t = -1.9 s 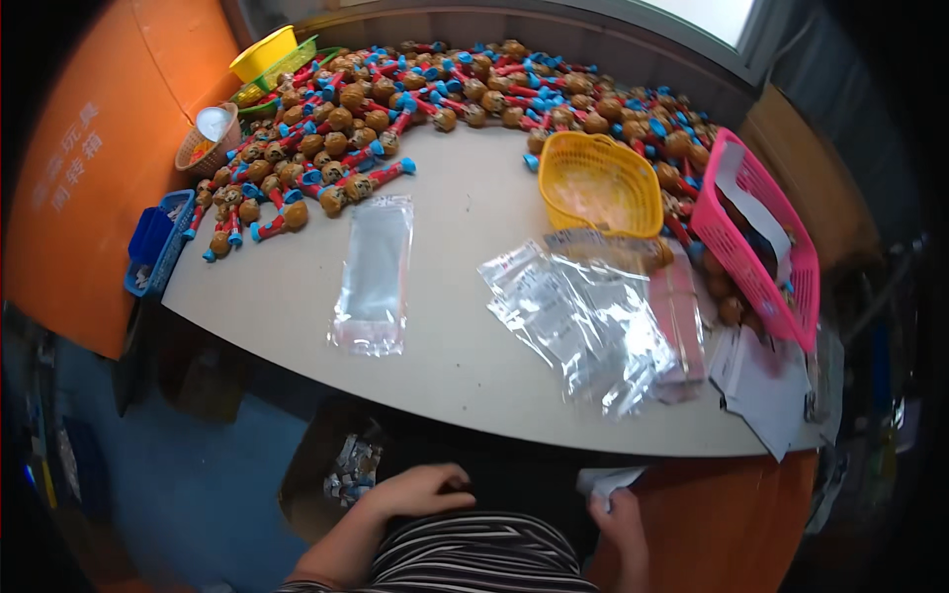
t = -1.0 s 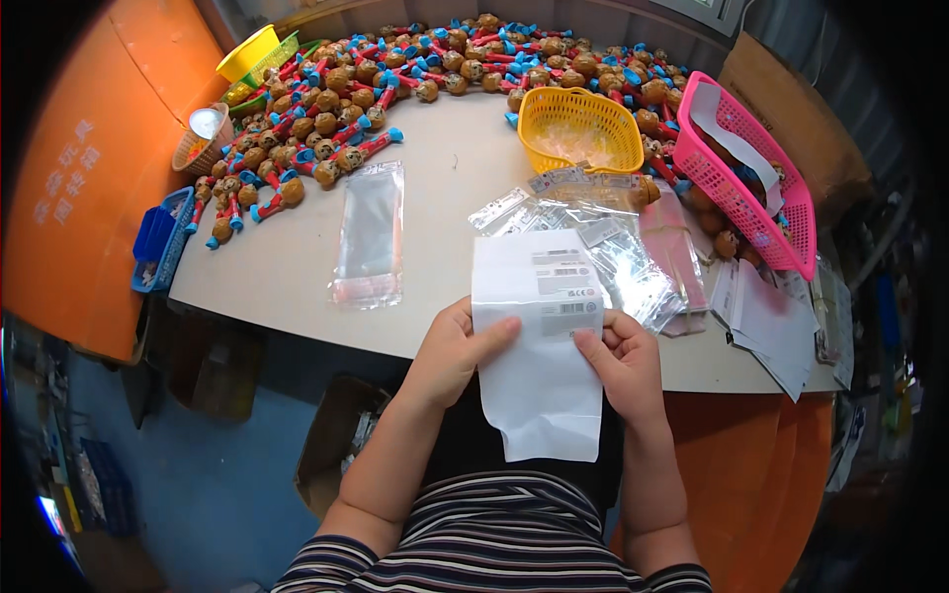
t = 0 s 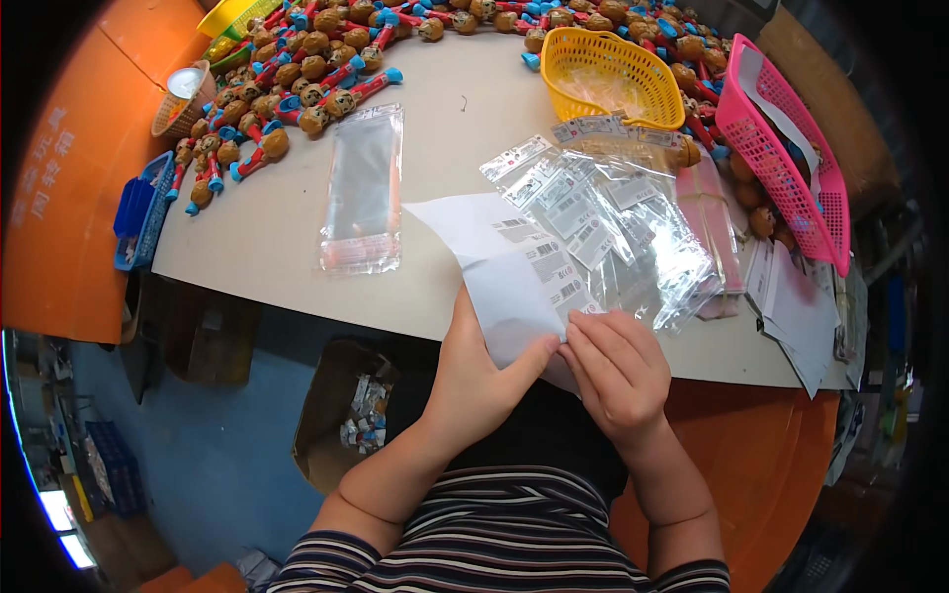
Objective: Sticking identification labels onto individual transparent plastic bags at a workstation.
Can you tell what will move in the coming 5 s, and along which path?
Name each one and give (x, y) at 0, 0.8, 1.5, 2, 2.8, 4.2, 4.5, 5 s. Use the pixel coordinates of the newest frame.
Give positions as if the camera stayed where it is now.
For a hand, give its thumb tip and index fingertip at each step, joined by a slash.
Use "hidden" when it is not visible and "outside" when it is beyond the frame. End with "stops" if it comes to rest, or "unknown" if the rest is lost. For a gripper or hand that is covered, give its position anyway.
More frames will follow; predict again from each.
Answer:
white label backing sheet: (512, 289) (517, 310) (561, 245) stops
barcode label sticker: (568, 292) (672, 255) (539, 342) (545, 279) (524, 344) (613, 195) (546, 231) (468, 255)
barcode label sticker: (544, 258) (534, 245) (542, 197) stops
barcode label sticker: (516, 228) (520, 221) (536, 173) stops
transparent plastic bag: hidden hidden hidden hidden hidden (358, 191) (462, 263) (467, 262)
left hand: (550, 338)/(514, 272) (514, 300)/(489, 250) (529, 307)/(526, 275) (516, 281)/(491, 244) (523, 274)/(545, 265) (356, 215)/(343, 222) (462, 307)/(445, 294) (449, 272)/(423, 253)
right hand: (570, 348)/(577, 327) (699, 268)/(687, 258) (564, 346)/(561, 335) (577, 282)/(572, 273) (551, 305)/(552, 291) (591, 278)/(627, 224) (588, 240)/(581, 237) (508, 258)/(503, 264)

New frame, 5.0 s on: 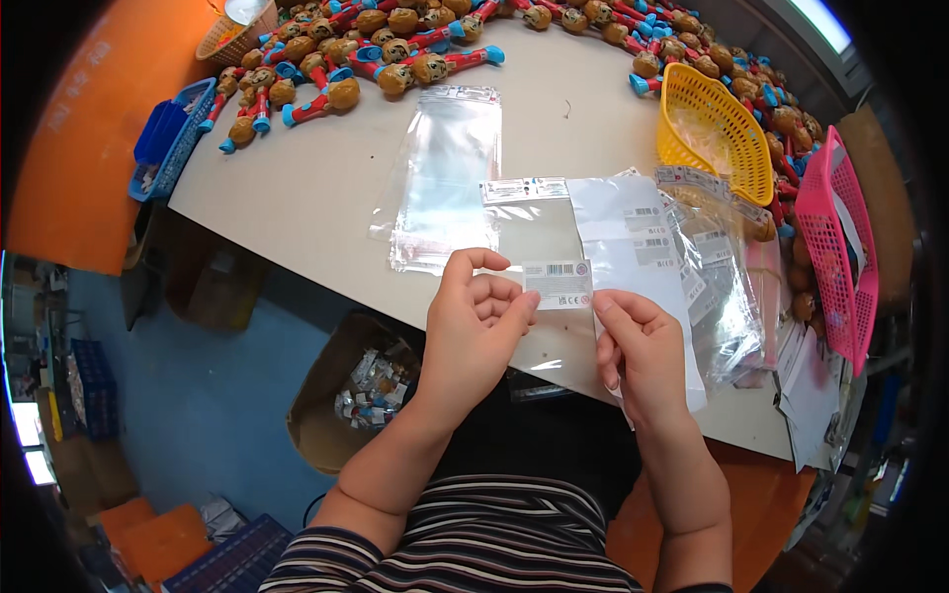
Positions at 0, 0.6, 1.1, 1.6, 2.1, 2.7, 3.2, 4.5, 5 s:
white label backing sheet: (635, 289) (635, 289) (635, 289) (635, 289) (635, 289) (635, 289) (700, 286) (619, 336) (613, 351)
barcode label sticker: (556, 283) (545, 285) (546, 289) (543, 291) (544, 292) (544, 291) (608, 296) hidden (650, 301)
barcode label sticker: (651, 249) (651, 249) (651, 249) (651, 249) (651, 249) (651, 249) (734, 246) (662, 325) (652, 345)
barcode label sticker: (642, 218) (642, 218) (642, 218) (642, 218) (642, 218) (642, 218) (727, 207) (651, 288) hidden
transparent plastic bag: (537, 289) (537, 289) (537, 289) (537, 289) (537, 289) (539, 285) (599, 285) (614, 272) (614, 272)
left hand: (534, 296)/(507, 268) (533, 303)/(513, 281) (538, 306)/(521, 282) (527, 303)/(505, 279) (534, 343)/(542, 283) (529, 336)/(528, 270) (584, 334)/(587, 272) (628, 356)/(622, 304) (626, 359)/(623, 312)
right hand: (599, 299)/(587, 299) (580, 298)/(579, 306) (579, 304)/(577, 311) (574, 305)/(577, 314) (573, 301)/(580, 313) (673, 306)/(698, 277) (729, 323)/(729, 309) (642, 363)/(658, 346) (652, 369)/(656, 355)

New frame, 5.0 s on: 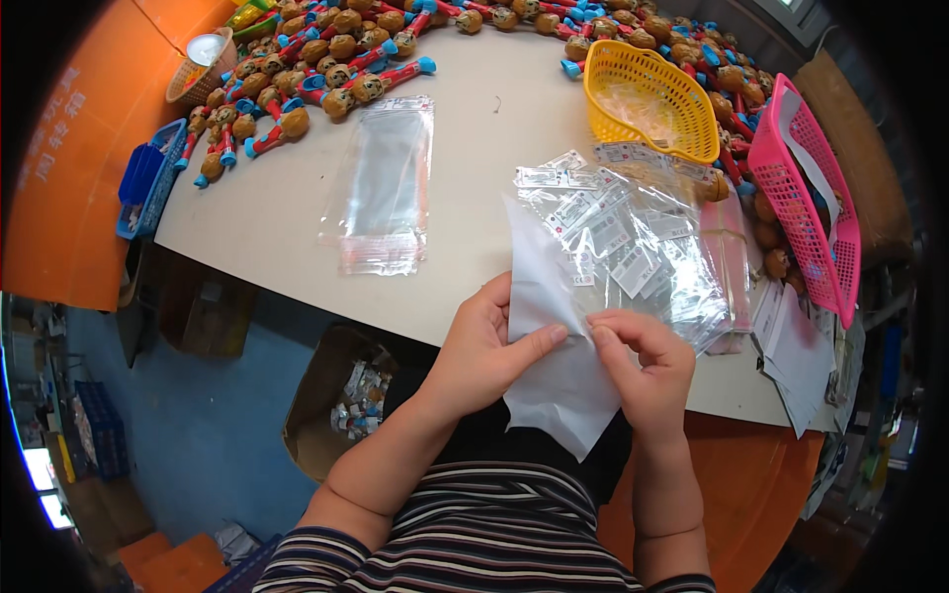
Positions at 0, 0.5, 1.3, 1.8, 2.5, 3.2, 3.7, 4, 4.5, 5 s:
white label backing sheet: (553, 326) (540, 326) (533, 317) (534, 322) (582, 298) (651, 282) stops
barcode label sticker: (578, 311) (573, 310) (565, 308) (565, 319) (736, 263) (534, 300) (494, 257) (543, 234) (635, 220) (603, 223)
barcode label sticker: hidden hidden (546, 269) (542, 279) (594, 215) (652, 217) stops
transparent plastic bag: hidden hidden hidden hidden hidden hidden (386, 191) (385, 190) (405, 219) (525, 276)
left hand: (563, 331)/(558, 286) (556, 342)/(555, 300) (547, 352)/(550, 315) (545, 354)/(549, 319) (568, 283)/(558, 246) (523, 291)/(514, 261) (349, 189)/(322, 184) (355, 185)/(343, 191) (401, 208)/(398, 205) (483, 316)/(456, 280)
right hand: (598, 341)/(599, 326) (589, 347)/(588, 334) (585, 356)/(585, 347) (583, 347)/(582, 344) (750, 290)/(739, 281) (564, 302)/(580, 270) (513, 314)/(521, 259) (545, 317)/(561, 259) (613, 305)/(648, 246) (625, 265)/(621, 237)

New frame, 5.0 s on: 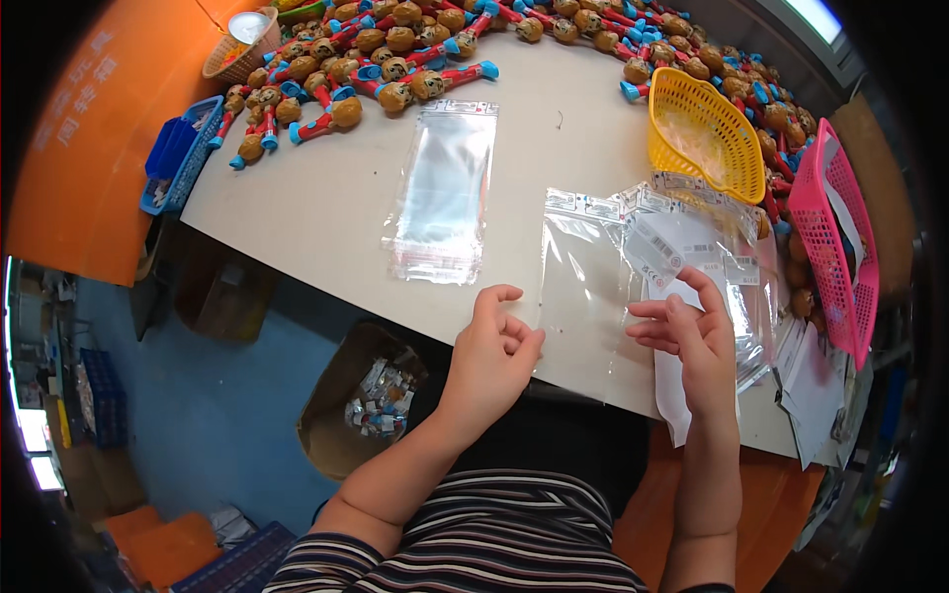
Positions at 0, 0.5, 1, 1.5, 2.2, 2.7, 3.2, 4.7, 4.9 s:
white label backing sheet: (685, 311) (685, 311) (685, 311) (685, 311) (685, 311) (685, 311) (685, 311) (644, 314) (611, 334)
barcode label sticker: (654, 252) (611, 304) (587, 305) (584, 304) (577, 305) (576, 306) (577, 309) hidden hidden
barcode label sticker: (701, 254) (701, 254) (701, 254) (701, 254) (701, 254) (701, 254) (701, 254) (661, 251) (649, 274)
transparent plastic bag: (581, 294) (581, 294) (581, 294) (581, 294) (581, 294) (581, 294) (572, 295) (571, 256) (571, 256)
left hand: (533, 333)/(507, 294) (540, 332)/(527, 292) (566, 311)/(551, 288) (561, 311)/(544, 294) (560, 310)/(545, 298) (563, 310)/(546, 298) (567, 360)/(584, 295) (638, 314)/(641, 288) (618, 290)/(619, 281)
right hand: (676, 298)/(671, 269) (649, 303)/(633, 305) (616, 304)/(610, 313) (613, 303)/(611, 308) (602, 305)/(607, 308) (600, 303)/(607, 309) (599, 296)/(619, 293) (644, 404)/(652, 387) (636, 407)/(652, 383)

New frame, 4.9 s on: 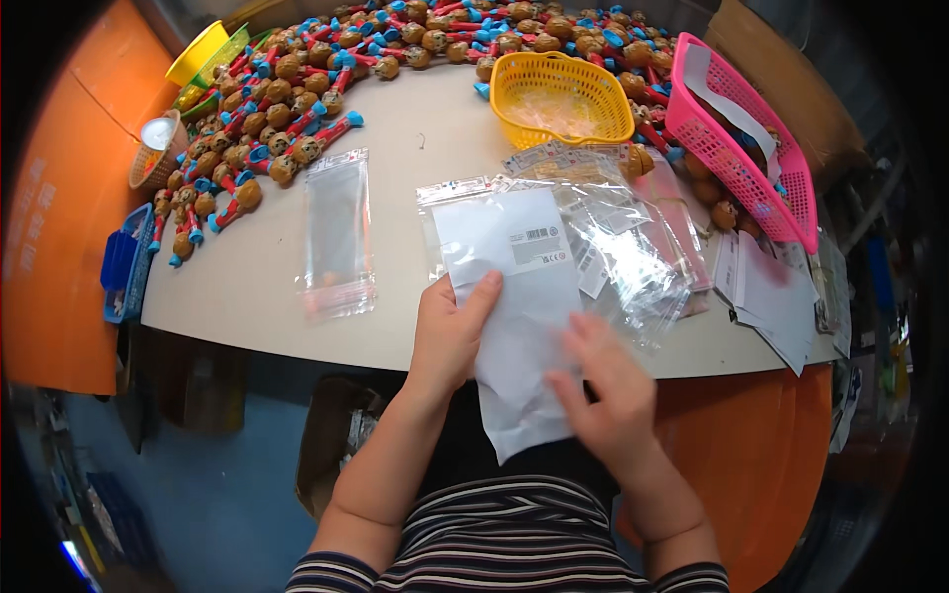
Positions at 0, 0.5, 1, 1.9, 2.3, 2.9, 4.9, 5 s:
white label backing sheet: (519, 314) (505, 310) (498, 317) (511, 312) (504, 293) stops
barcode label sticker: (537, 246) (503, 229) (524, 261) (599, 241) (623, 238) (480, 290) (487, 186) (481, 187)
left hand: (495, 270)/(502, 262) (470, 252)/(451, 232) (503, 275)/(500, 253) (486, 272)/(495, 264) (494, 221)/(473, 219) (443, 286)/(445, 294) (395, 305)/(375, 290) (396, 307)/(375, 291)
right hand: (553, 371)/(556, 344) (526, 280)/(526, 252) (527, 293)/(531, 273) (630, 236)/(610, 230) (606, 250)/(608, 238) (489, 278)/(493, 267) (496, 249)/(499, 201) (490, 248)/(492, 204)

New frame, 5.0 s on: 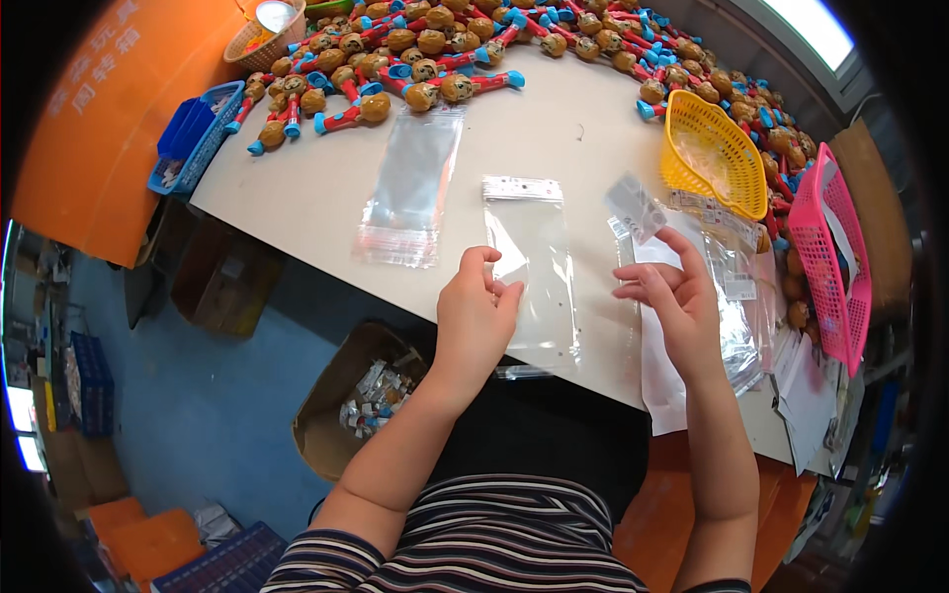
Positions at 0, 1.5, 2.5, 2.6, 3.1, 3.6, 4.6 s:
white label backing sheet: (667, 326) (667, 326) (667, 326) (677, 297) (740, 338) (791, 389) (880, 250)
barcode label sticker: (636, 206) (548, 277) (544, 276) (535, 273) (526, 260) hidden hidden
transparent plastic bag: (529, 276) (542, 273) (539, 271) (531, 270) (524, 262) (631, 296) (656, 305)
left hand: (517, 286)/(497, 261) (528, 278)/(513, 269) (521, 320)/(524, 261) (516, 325)/(507, 259) (508, 298)/(492, 254) (626, 330)/(617, 288) (624, 324)/(607, 265)
right hand: (646, 272)/(651, 230) (570, 274)/(574, 287) (636, 279)/(656, 255) (683, 307)/(711, 288) (758, 341)/(756, 328) (807, 404)/(804, 392) unknown

